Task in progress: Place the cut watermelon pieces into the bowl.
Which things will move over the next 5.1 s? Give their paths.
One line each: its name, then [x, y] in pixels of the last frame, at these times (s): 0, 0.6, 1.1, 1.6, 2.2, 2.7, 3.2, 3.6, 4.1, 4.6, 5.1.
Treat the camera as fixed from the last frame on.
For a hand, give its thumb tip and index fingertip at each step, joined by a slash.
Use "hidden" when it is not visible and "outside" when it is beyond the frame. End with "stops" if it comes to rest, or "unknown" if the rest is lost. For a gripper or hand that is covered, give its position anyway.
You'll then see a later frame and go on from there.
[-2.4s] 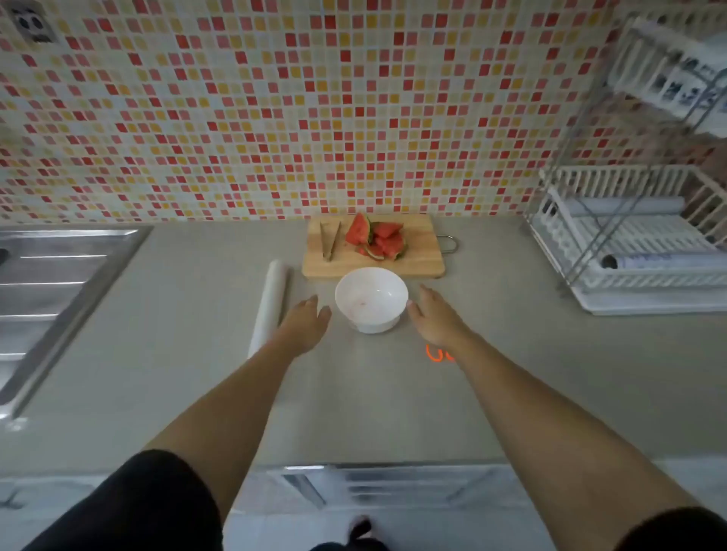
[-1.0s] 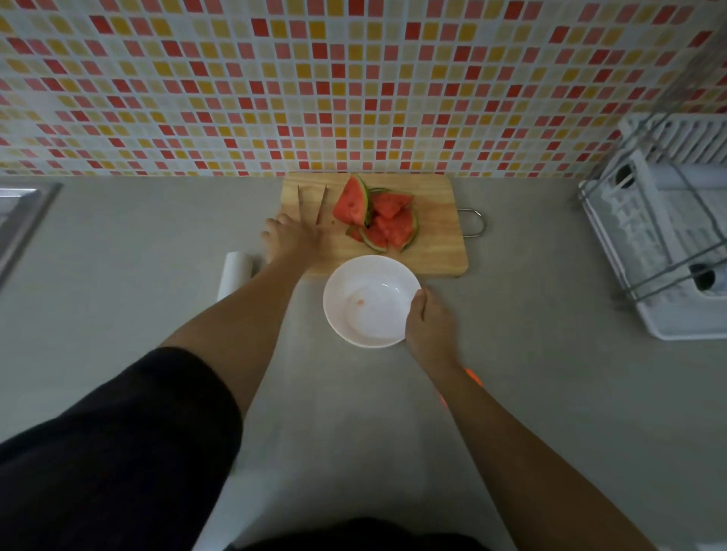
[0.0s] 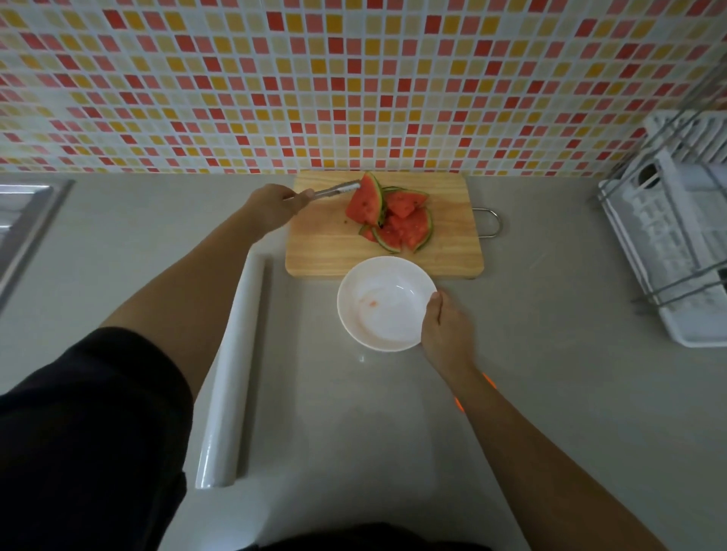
metal tongs: [332, 191] [338, 201] [342, 214] [347, 288] [344, 232] [367, 206] [356, 248] [346, 285] [378, 237] [399, 233] [350, 282]
large watermelon slice: [366, 200] [367, 199] [377, 206] [376, 312] [391, 315] stops
watermelon slice: [404, 203] [404, 203] [404, 203] [404, 203] [404, 203] [407, 202] [397, 261] [376, 318] [367, 306] stops
large watermelon slice: [413, 228] [413, 228] [413, 228] [413, 228] [413, 228] [413, 228] [413, 228] [413, 228] [413, 228] [417, 224] [390, 284]
left hand: [313, 189]/[298, 210] [321, 200]/[316, 216] [322, 214]/[319, 229] [330, 267]/[325, 276] [333, 212]/[307, 222] [362, 208]/[354, 222] [334, 235]/[321, 250] [343, 263]/[306, 261] [369, 226]/[352, 248] [388, 228]/[372, 244] [330, 269]/[327, 279]

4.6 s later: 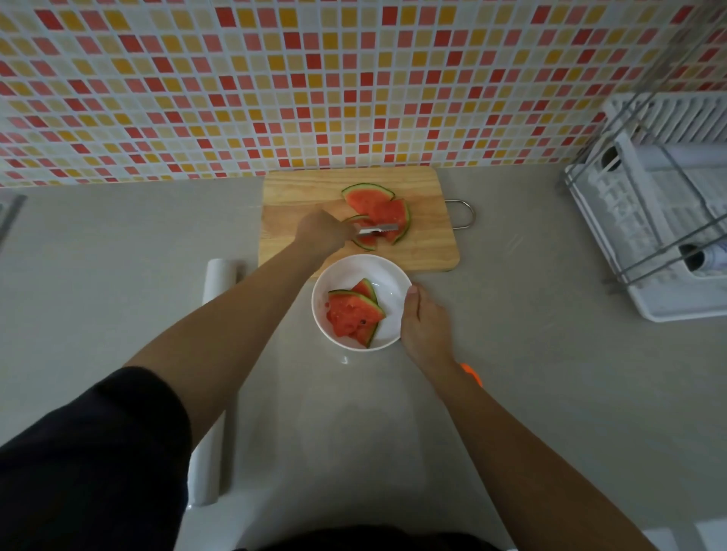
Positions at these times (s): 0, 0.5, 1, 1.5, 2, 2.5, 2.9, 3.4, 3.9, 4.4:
metal tongs: [373, 229] [324, 284] [298, 278] [333, 239] [355, 277] [297, 235] [318, 227] [315, 257] [324, 264] [328, 188]
large watermelon slice: [391, 219] [366, 283] [366, 323] stops
small watermelon slice: [365, 237] [365, 237] [365, 237] [366, 230] [386, 296] [389, 301] [389, 301] [389, 301] hidden hidden
small watermelon wedge: [341, 232] [341, 232] [341, 232] [341, 232] [341, 232] [341, 232] [359, 228] [365, 258] [382, 296] [382, 296]
left hand: [361, 225]/[346, 243] [303, 272]/[300, 282] [281, 254]/[256, 271] [317, 236]/[310, 249] [341, 260]/[319, 280] [287, 238]/[281, 227] [304, 231]/[304, 221] [292, 259]/[302, 252] [308, 255]/[309, 249] [318, 189]/[310, 194]

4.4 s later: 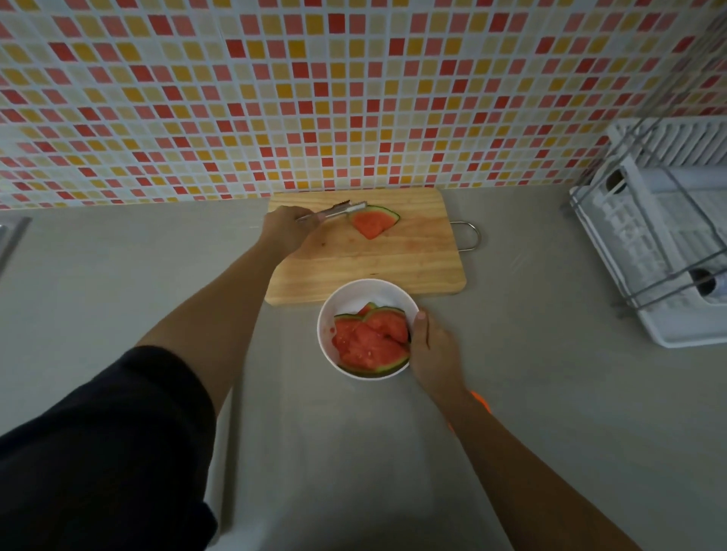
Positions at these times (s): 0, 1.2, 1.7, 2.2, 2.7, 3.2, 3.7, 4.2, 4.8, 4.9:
metal tongs: [334, 211] [346, 249] [343, 209] [357, 215] [360, 224] [326, 264] [313, 312] [320, 303] [332, 308] [332, 308]
watermelon slice: [373, 220] [373, 220] [383, 204] [395, 221] [397, 228] [377, 269] [359, 299] [357, 302] stops
left hand: [324, 213]/[316, 217] [337, 260]/[332, 268] [340, 211]/[331, 235] [343, 219]/[330, 231] [345, 226]/[337, 238] [296, 259]/[285, 274] [297, 303]/[287, 317] [309, 286]/[295, 298] [330, 302]/[320, 299] [329, 302]/[319, 299]

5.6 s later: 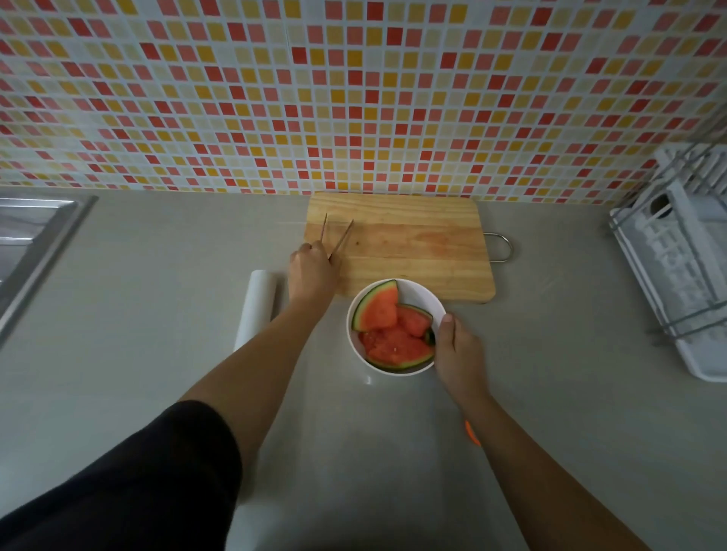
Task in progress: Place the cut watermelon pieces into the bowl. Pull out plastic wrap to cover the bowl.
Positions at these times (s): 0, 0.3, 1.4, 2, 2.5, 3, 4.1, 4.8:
white bowl: [396, 326] [397, 325] [389, 391] [389, 399] stops
metal tongs: [333, 239] [341, 221] [316, 288] stops
roll of plastic wrap: [256, 312] [256, 312] [256, 312] [268, 369] [345, 296] [371, 295] [365, 264] [375, 275]
left hand: [331, 252]/[319, 260] [335, 240]/[327, 248] [297, 340]/[302, 322] [261, 363]/[252, 385] [341, 319]/[327, 294] [378, 322]/[369, 277] [356, 295]/[377, 275] [367, 307]/[389, 302]
right hand: [449, 319]/[438, 340] [448, 319]/[439, 341] [443, 352]/[432, 373] [453, 348]/[458, 328] [398, 186]/[386, 197] [437, 141]/[434, 150] [481, 164]/[439, 173] [455, 217]/[449, 218]

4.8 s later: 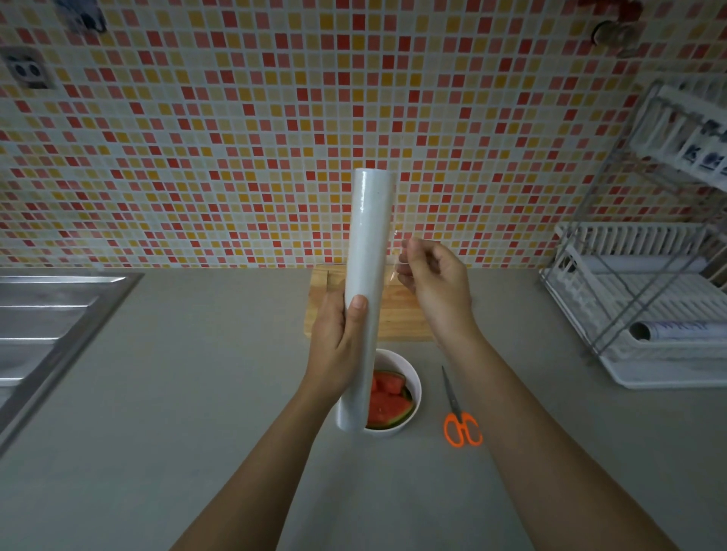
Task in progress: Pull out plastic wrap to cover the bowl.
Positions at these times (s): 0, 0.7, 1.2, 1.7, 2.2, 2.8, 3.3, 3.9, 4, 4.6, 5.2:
roll of plastic wrap: [363, 299] [365, 270] [376, 259] [373, 261] [368, 250] [368, 242] [360, 236] [367, 254] [369, 265] [366, 302] [376, 344]
left hand: [358, 293]/[370, 289] [363, 266]/[372, 267] [373, 256]/[383, 255] [372, 252]/[380, 257] [364, 245]/[371, 251] [366, 236]/[373, 251] [358, 227]/[367, 241] [361, 241]/[376, 256] [361, 246]/[379, 259] [363, 272]/[366, 283] [388, 319]/[377, 335]
right hand: [400, 242]/[399, 245] [387, 281]/[388, 289] [399, 301]/[399, 307] [387, 335]/[392, 339] [390, 342]/[394, 348] [387, 333]/[388, 339] [385, 340]/[386, 339] [405, 247]/[378, 275] [398, 236]/[376, 268] [414, 267]/[403, 286] [428, 318]/[420, 336]

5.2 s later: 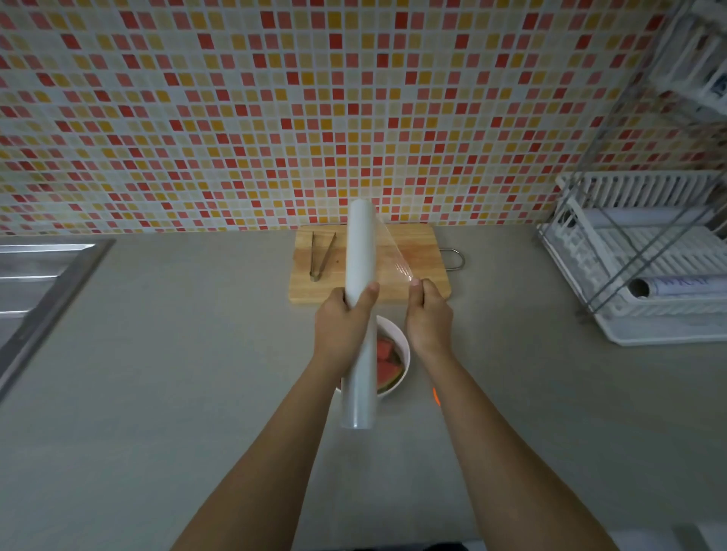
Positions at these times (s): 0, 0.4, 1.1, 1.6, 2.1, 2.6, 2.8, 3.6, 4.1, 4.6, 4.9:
roll of plastic wrap: [360, 311] [363, 317] [363, 293] [351, 253] [357, 278] [361, 330] [358, 343] [330, 352] [310, 353] [305, 361] [305, 360]
left hand: [374, 283]/[362, 300] [364, 285]/[352, 287] [381, 277]/[356, 272] [372, 248]/[343, 246] [376, 264]/[350, 258] [364, 297]/[362, 316] [349, 311]/[368, 328] [346, 323]/[326, 337] [328, 327]/[308, 341] [314, 335]/[312, 351] [315, 333]/[311, 345]
right hand: [417, 281]/[409, 301] [423, 282]/[416, 300] [427, 267]/[413, 287] [396, 306]/[377, 312] [414, 247]/[378, 274] [415, 288]/[404, 309] [420, 299]/[406, 319] [416, 318]/[399, 324] [414, 319]/[396, 324] [411, 328]/[389, 334] [410, 331]/[400, 327]

